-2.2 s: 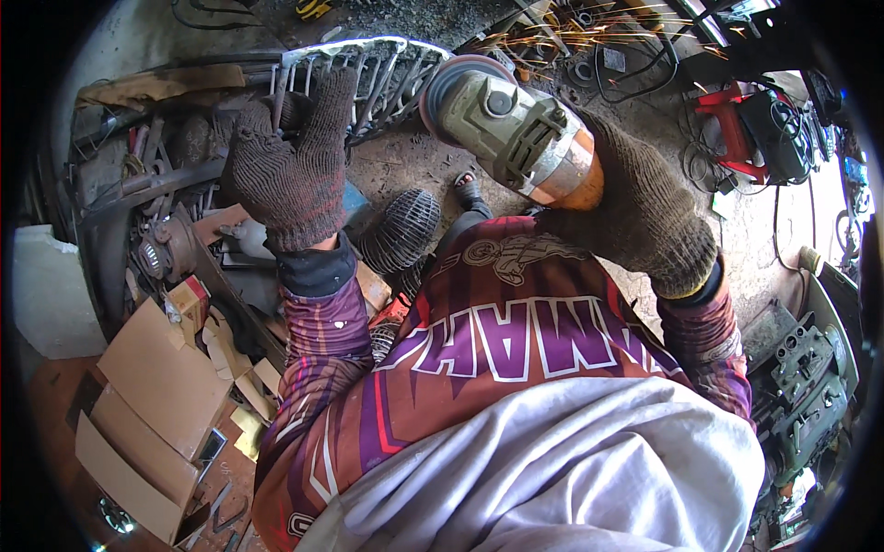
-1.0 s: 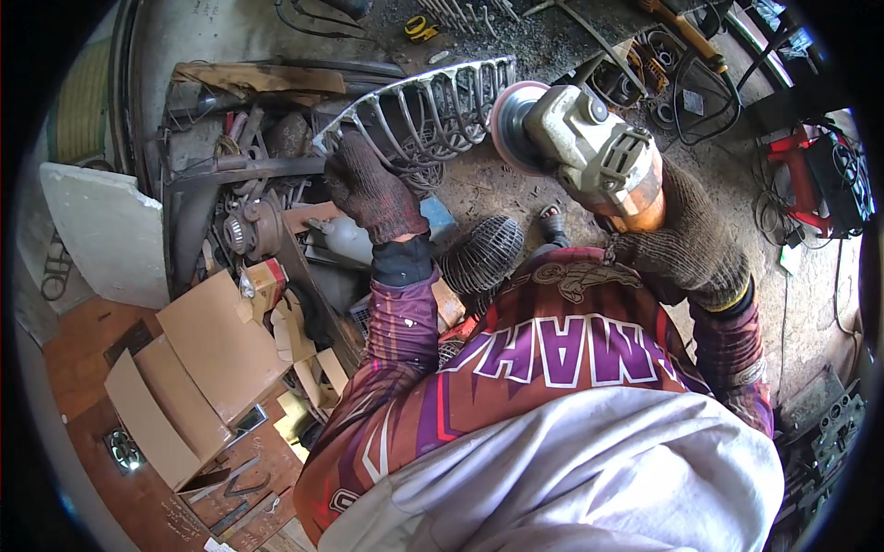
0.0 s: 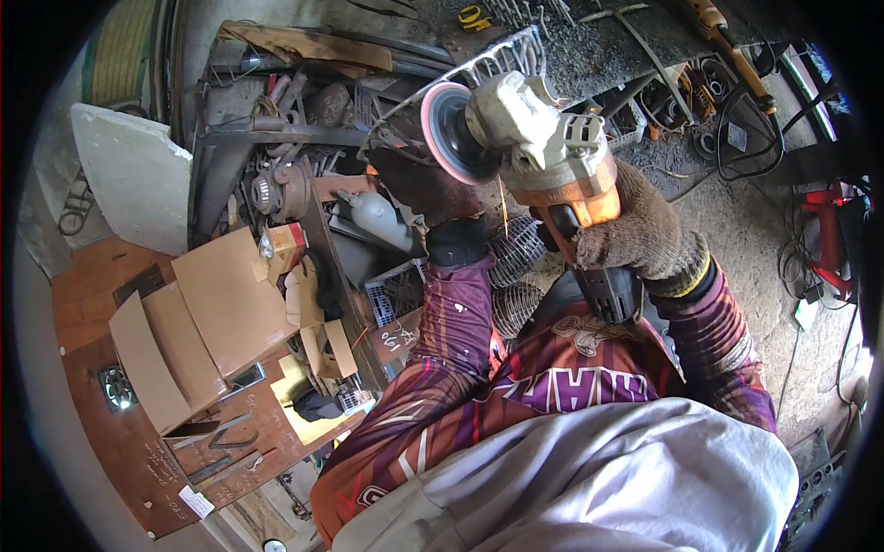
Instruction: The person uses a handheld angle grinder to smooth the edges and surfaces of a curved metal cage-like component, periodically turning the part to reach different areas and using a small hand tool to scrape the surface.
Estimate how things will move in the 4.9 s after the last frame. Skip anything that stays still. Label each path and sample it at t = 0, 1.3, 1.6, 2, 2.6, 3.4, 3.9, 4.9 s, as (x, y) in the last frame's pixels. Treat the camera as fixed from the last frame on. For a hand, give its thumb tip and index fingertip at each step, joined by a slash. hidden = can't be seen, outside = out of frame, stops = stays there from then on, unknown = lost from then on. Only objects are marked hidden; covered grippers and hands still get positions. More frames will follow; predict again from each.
orange and grey angle grinder: (566, 179) (639, 204) (659, 214) (671, 214) (609, 196) (591, 190) (589, 180) (593, 177)
curved metal wire cage: (439, 90) (446, 107) (440, 159) (472, 185) (520, 151) stops
left hand: (405, 136)/(400, 111) (362, 124)/(369, 110) (359, 173)/(347, 157) (401, 183)/(396, 170) (475, 157)/(464, 144) (492, 154)/(486, 153) (495, 158)/(482, 154) (496, 161)/(482, 159)
right hand: (583, 259)/(560, 149) (649, 286)/(640, 183) (650, 286)/(661, 200) (659, 279)/(664, 209) (598, 258)/(616, 193) (571, 244)/(600, 184) (569, 239)/(596, 176) (576, 233)/(597, 170)

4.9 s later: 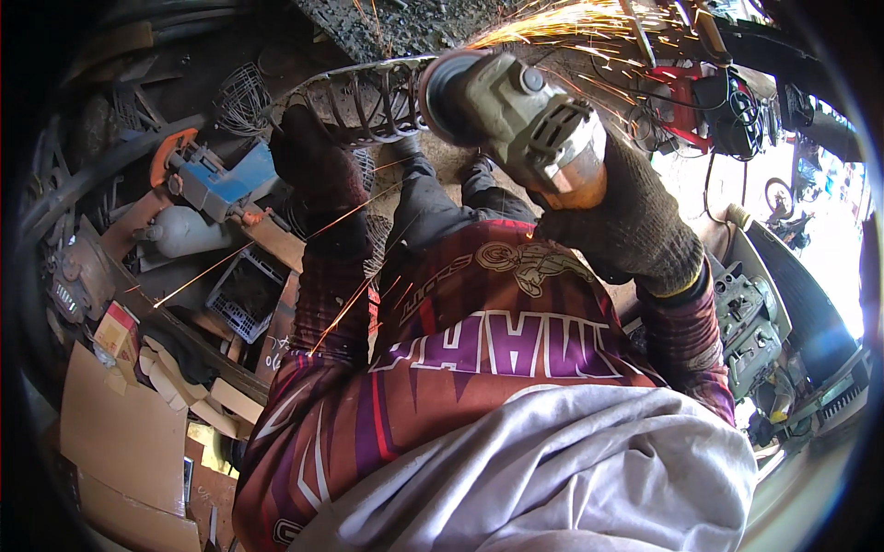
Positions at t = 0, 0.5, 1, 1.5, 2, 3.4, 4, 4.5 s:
orange and grey angle grinder: (550, 145) (546, 139) (571, 151) (541, 145) (546, 149) (563, 150) (555, 138) (560, 140)
left hand: (330, 117)/(311, 123) (340, 112)/(313, 110) (334, 114)/(280, 107) (321, 106)/(283, 96) (276, 114)/(299, 92) (288, 114)/(316, 80) (282, 118)/(309, 86) (302, 119)/(315, 90)

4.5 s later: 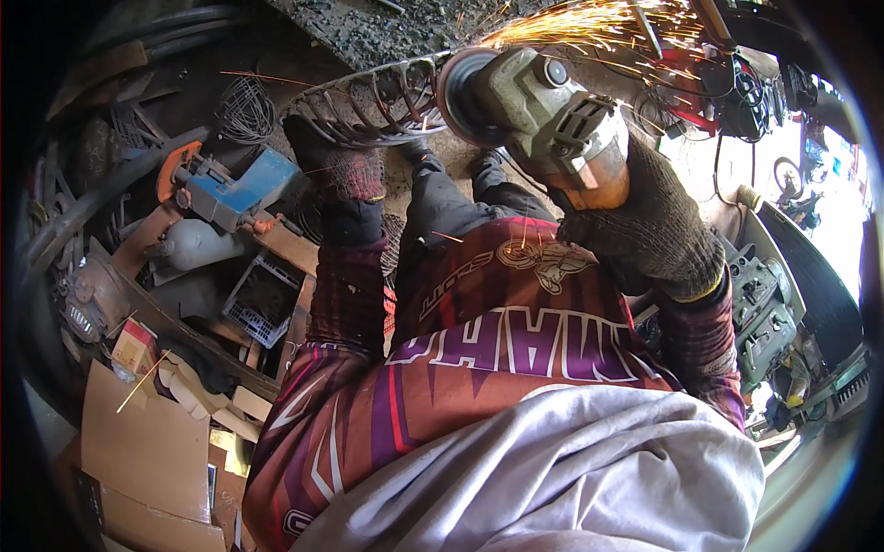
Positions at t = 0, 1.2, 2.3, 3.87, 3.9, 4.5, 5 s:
orange and grey angle grinder: (572, 142) (576, 139) (597, 119) (633, 147) (635, 149) (625, 182) (629, 211)
curved metal wire cage: (380, 102) (380, 104) (390, 99) (383, 121) (381, 123) (370, 132) (348, 136)
left hand: (308, 127)/(319, 97) (293, 122)/(314, 94) (293, 128)/(310, 88) (267, 117)/(282, 98) (265, 117)/(280, 98) (264, 123)/(289, 110) (308, 128)/(290, 127)
right hand: (566, 229)/(564, 129) (568, 230)/(566, 125) (576, 223)/(576, 116) (589, 209)/(590, 111) (593, 210)/(594, 114) (631, 243)/(635, 149) (640, 271)/(646, 181)

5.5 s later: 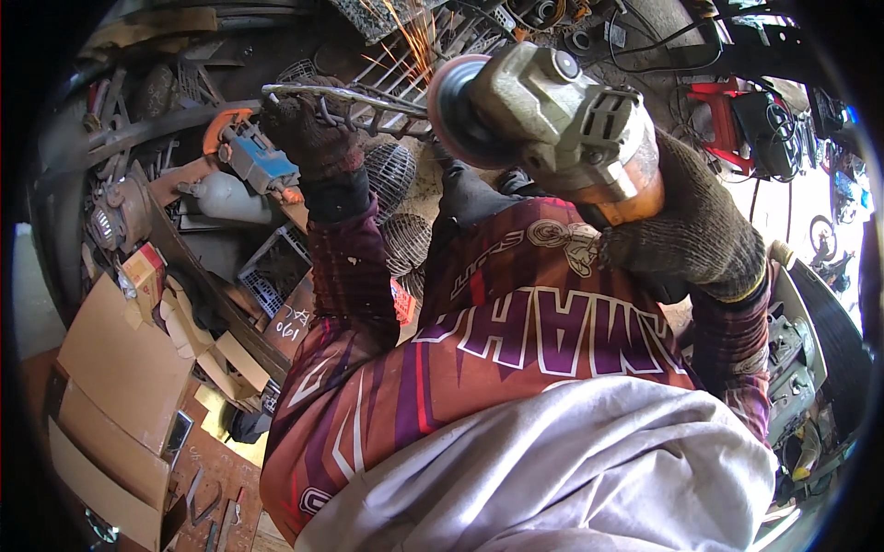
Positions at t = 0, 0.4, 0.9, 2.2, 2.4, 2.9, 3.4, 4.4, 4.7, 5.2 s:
orange and grey angle grinder: (616, 130) (639, 136) (664, 144) (679, 128) (683, 126) (718, 91) (741, 100) outside hidden hidden
curved metal wire cage: (359, 109) (378, 118) (365, 129) (361, 121) (335, 118) (323, 35) outside (196, 27) (163, 48) hidden
left hand: (327, 95)/(309, 90) (246, 135)/(275, 116) (259, 140)/(281, 123) (214, 142)/(239, 115) (168, 173)/(190, 120) (115, 105)/(185, 20) unknown

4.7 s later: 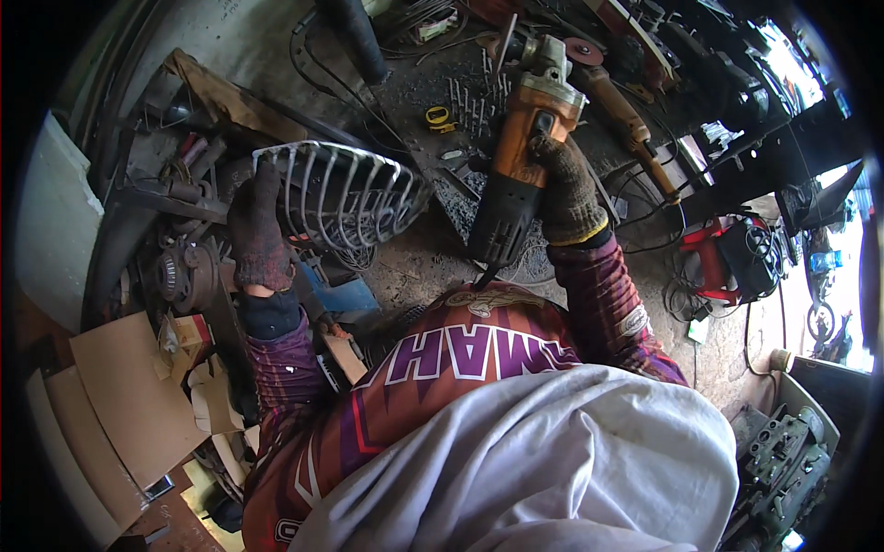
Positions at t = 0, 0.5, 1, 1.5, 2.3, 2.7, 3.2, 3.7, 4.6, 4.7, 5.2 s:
orange and grey angle grinder: (533, 131) (548, 115) (654, 126) (643, 113) (508, 85) (483, 84) (461, 84) (464, 94) (394, 69) (398, 67) (431, 67)
curved metal wire cage: (343, 193) (352, 145) (484, 122) (547, 104) stops
left hand: (263, 167)/(278, 169) (279, 105)/(280, 89) (446, 62)/(453, 53) (556, 138)/(545, 107) (521, 203)/(491, 167) (500, 202)/(465, 160) (481, 213)/(462, 174) (486, 222)/(460, 179) (393, 146)/(367, 130) (391, 136)/(364, 123) (415, 110)/(389, 90)
right hand: (543, 141)/(521, 114) (557, 130)/(540, 100) (669, 140)/(638, 112) (644, 123)/(624, 93) (518, 94)/(502, 76) (498, 81)/(479, 75) (458, 118)/(461, 80) (476, 105)/(469, 84) (576, 214)/(580, 185) (585, 233)/(587, 207) (592, 267)/(597, 253)

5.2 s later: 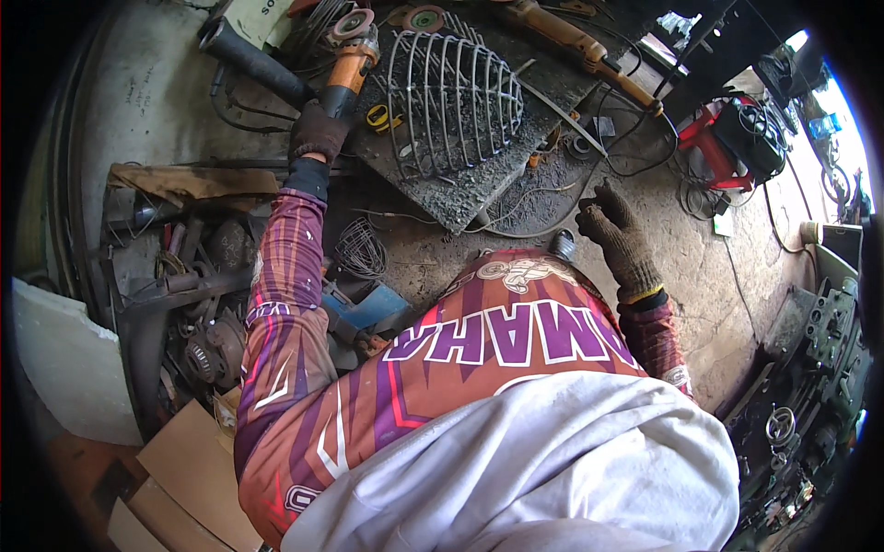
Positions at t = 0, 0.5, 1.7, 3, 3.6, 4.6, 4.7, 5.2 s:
orange and grey angle grinder: (349, 69) (352, 67) (422, 29) hidden hidden hidden hidden hidden
curved metal wire cage: (450, 103) (450, 103) (467, 138) (501, 238) (488, 240) (471, 214) stops
T-shaped metal chipping hammer: (552, 106) (552, 106) (567, 79) (607, 144) (610, 208) (530, 186) (522, 192) (532, 185)
left hand: (354, 117)/(322, 108) (359, 116)/(320, 107) (403, 187)/(371, 173) (463, 272)/(447, 246) (463, 246)/(450, 250) (456, 214)/(430, 219) (458, 215)/(432, 220) (457, 214)/(433, 213)
right hand: (592, 211)/(593, 192) (587, 210)/(592, 191) (578, 122)/(566, 126) (602, 172)/(581, 159) (612, 236)/(606, 221) (549, 218)/(549, 186) (550, 218)/(549, 185) (559, 214)/(555, 184)

